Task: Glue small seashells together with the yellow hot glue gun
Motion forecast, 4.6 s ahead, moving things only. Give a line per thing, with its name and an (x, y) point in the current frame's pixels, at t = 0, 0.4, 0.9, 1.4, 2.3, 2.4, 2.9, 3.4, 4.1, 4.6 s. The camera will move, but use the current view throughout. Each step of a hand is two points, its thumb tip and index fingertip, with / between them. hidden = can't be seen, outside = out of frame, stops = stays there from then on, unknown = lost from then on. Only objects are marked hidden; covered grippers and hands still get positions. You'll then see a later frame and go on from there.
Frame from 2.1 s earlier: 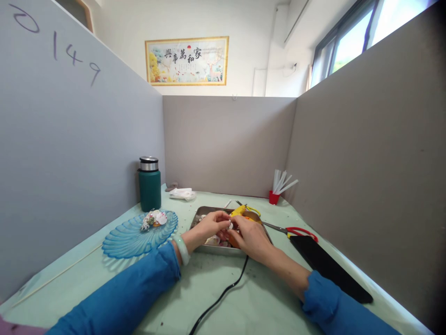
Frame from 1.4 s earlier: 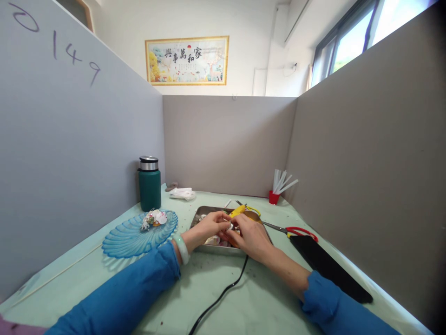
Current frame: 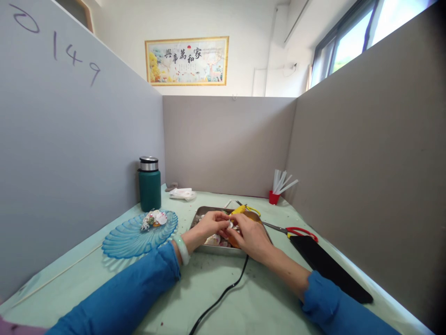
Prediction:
yellow hot glue gun: (238, 210) (239, 217) (239, 216) (249, 197) (249, 210) stops
left hand: (233, 224)/(232, 222) (229, 219)/(226, 217) (228, 218)/(226, 216) (227, 217)/(225, 213) (225, 223)/(223, 219) (224, 225)/(223, 221) (226, 225)/(225, 222) (230, 228)/(228, 225) (226, 219)/(225, 216) (233, 221)/(231, 220)
right hand: (231, 228)/(231, 221) (244, 214)/(243, 215) (239, 224)/(245, 219) (250, 201)/(247, 199) (242, 220)/(244, 223) (242, 219)/(244, 222) (243, 219)/(243, 222) (243, 219)/(243, 222) (242, 219)/(243, 223) (240, 220)/(240, 220)

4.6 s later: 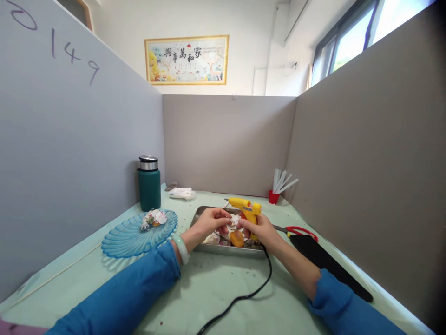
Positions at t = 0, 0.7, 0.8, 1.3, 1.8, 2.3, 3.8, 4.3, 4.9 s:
small white seashell piece: (233, 221) (236, 222) (236, 221) (236, 221) (219, 215) (218, 211) stops
left hand: (232, 221)/(231, 219) (236, 225)/(236, 228) (236, 225)/(237, 228) (236, 223)/(235, 226) (227, 209)/(225, 209) (221, 207)/(218, 207) stops

